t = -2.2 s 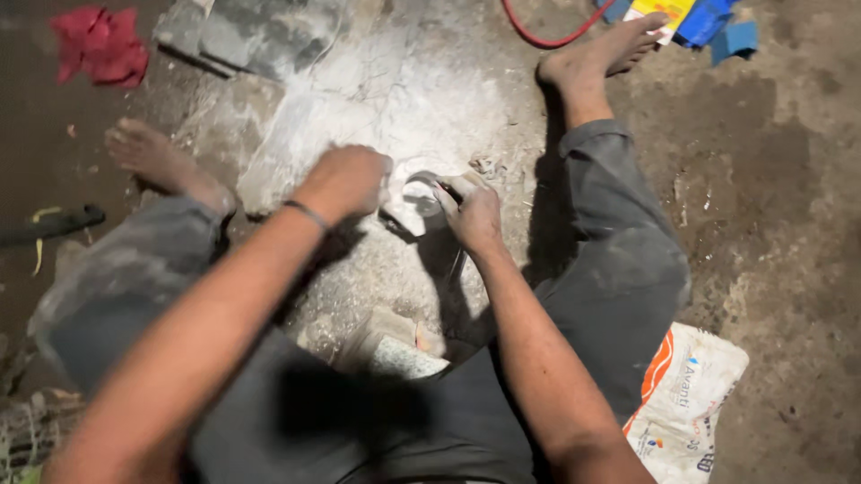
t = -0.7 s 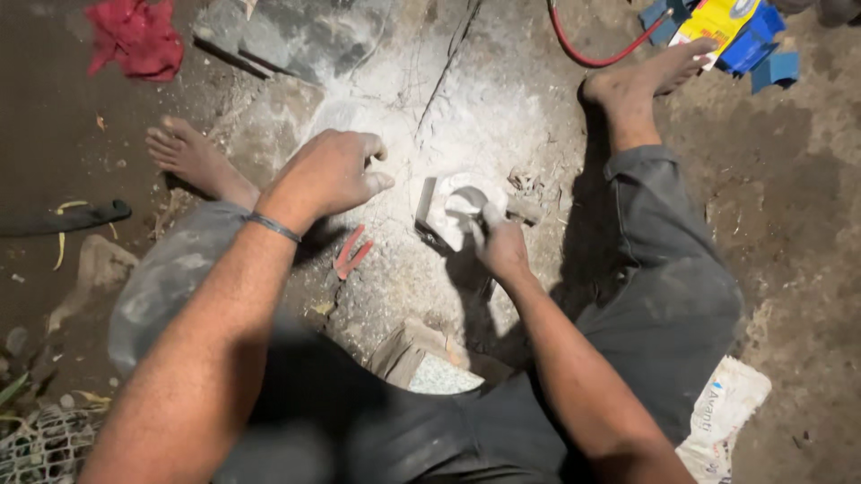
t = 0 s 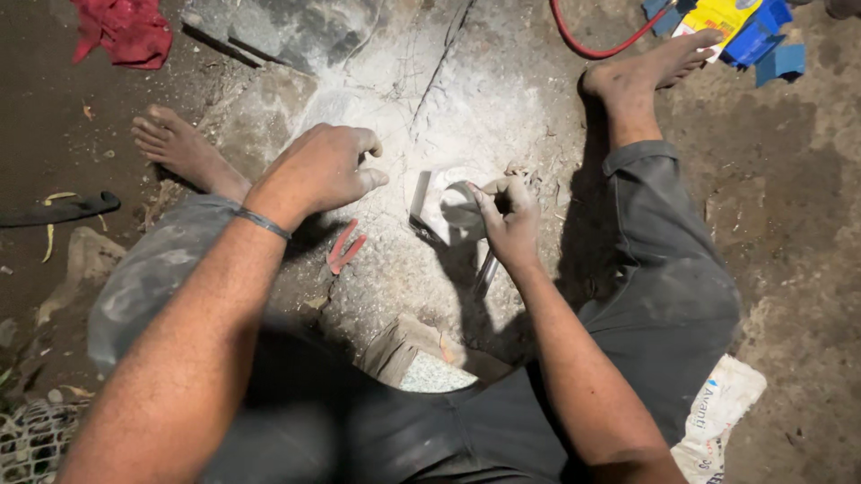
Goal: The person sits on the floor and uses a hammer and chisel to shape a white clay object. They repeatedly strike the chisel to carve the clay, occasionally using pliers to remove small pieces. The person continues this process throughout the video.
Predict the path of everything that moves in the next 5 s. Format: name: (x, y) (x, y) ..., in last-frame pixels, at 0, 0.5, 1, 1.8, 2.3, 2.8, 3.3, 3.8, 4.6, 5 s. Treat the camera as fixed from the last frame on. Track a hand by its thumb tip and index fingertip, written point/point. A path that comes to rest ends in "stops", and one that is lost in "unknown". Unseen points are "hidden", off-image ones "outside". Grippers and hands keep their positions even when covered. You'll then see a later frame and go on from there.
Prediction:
red-handled pliers: (343, 250) (343, 250) (343, 250) (380, 234) (403, 224) (448, 224) (444, 228) (437, 223) (434, 214) (427, 215)
small metal piece: (470, 187) (465, 179) (438, 183) (376, 127) (387, 123) (392, 132) (388, 134) (402, 147) (416, 150) (400, 138)
left hand: (382, 180)/(373, 154) (402, 177)/(396, 159) (431, 169)/(440, 160) (378, 141)/(389, 118) (384, 128)/(391, 119) (384, 125)/(394, 133) (383, 130)/(391, 137) (397, 139)/(398, 133) (407, 149)/(400, 139) (394, 134)/(391, 125)
right hand: (478, 196)/(485, 195) (472, 193)/(480, 195) (437, 201)/(454, 192) (362, 269)/(368, 262) (408, 267)/(417, 274) (442, 270)/(449, 242) (441, 274)/(447, 243) (435, 272)/(442, 247) (429, 265)/(444, 254) (424, 269)/(428, 274)

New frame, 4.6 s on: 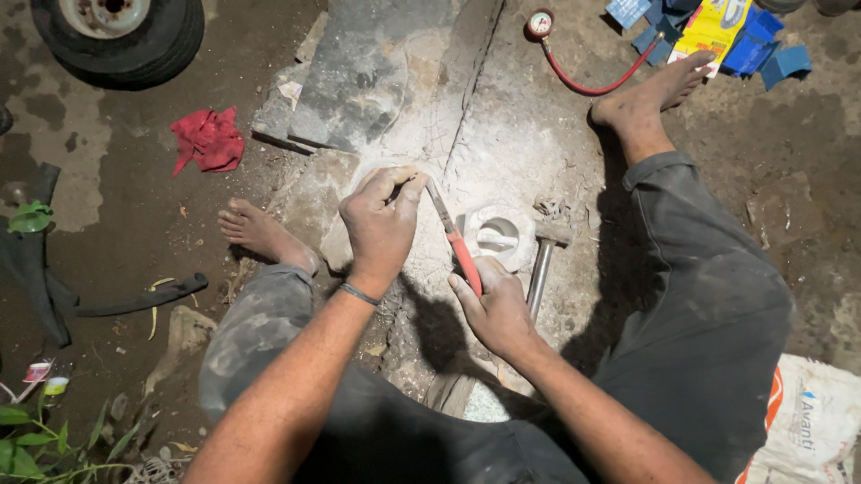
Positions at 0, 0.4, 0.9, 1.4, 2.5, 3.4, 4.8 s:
red-handled pliers: (455, 238) (449, 241) (436, 257) (443, 294) (496, 349) stops
small metal piece: (426, 179) (414, 174) (397, 190) hidden hidden hidden hidden
white printed sack: (805, 422) (805, 422) (805, 422) (805, 422) (805, 422) (786, 425) (805, 416)
left hand: (419, 179)/(413, 172) (409, 171)/(406, 166) (389, 169)/(388, 173) (326, 130)/(326, 137) (446, 261)/(479, 222) (431, 205)/(427, 179) (503, 210)/(504, 183)
right hand: (454, 280)/(466, 270) (450, 284)/(455, 291) (435, 304)/(444, 315) (436, 344)/(448, 355) (456, 255)/(447, 247) (703, 367)/(701, 367) (531, 194)/(541, 193)

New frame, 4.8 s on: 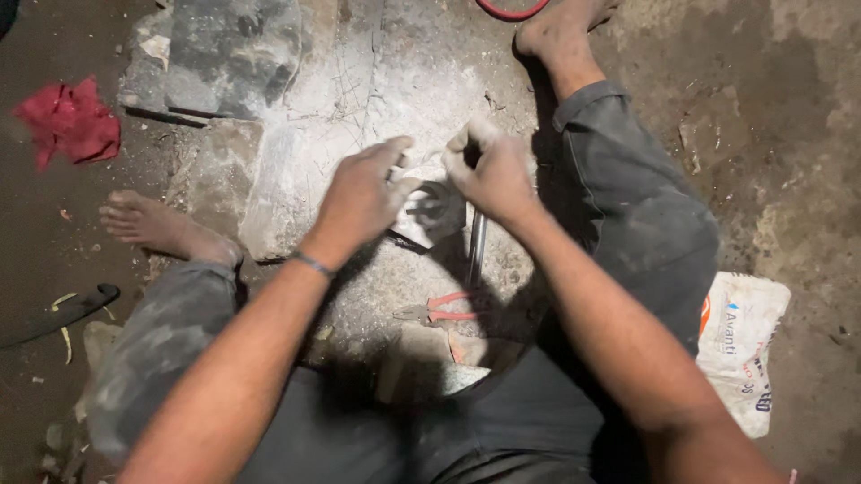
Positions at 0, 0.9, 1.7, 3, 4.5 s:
metal-handled hammer: (478, 242) (480, 206) (551, 204) (518, 209) (484, 193)
left hand: (415, 181)/(410, 147) (430, 192)/(428, 190) (431, 194)/(430, 194) (431, 195)/(438, 179) (433, 191)/(427, 193)
right hand: (447, 153)/(458, 150) (478, 221)/(491, 228) (494, 228)/(502, 232) (487, 234)/(494, 243) (466, 215)/(474, 227)

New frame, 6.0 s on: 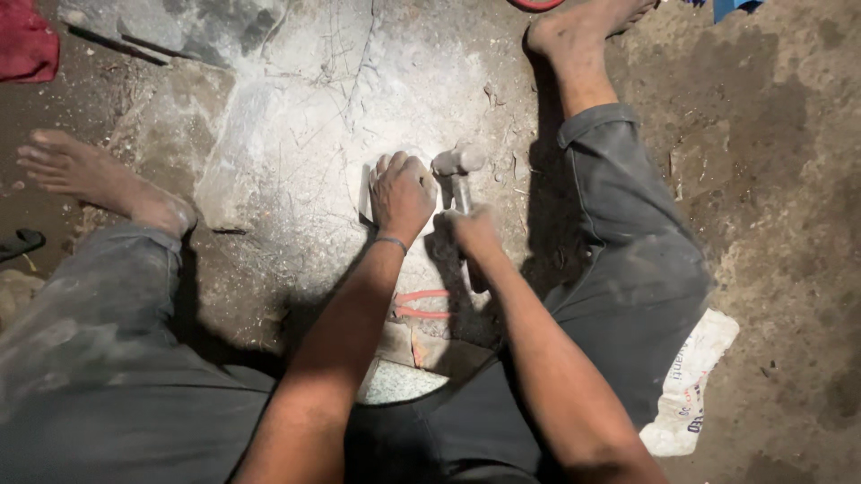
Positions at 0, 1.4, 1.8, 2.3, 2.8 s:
metal-handled hammer: (460, 188) (472, 169) (439, 182) (441, 188) (429, 200)
left hand: (429, 177)/(420, 176) (420, 180)/(421, 174) (394, 192)/(388, 195) (398, 200)/(393, 197) (402, 203)/(393, 198)
right hand: (446, 209)/(455, 224) (450, 187)/(454, 204) (425, 208)/(434, 221) (430, 219)/(436, 219) (427, 227)/(439, 227)

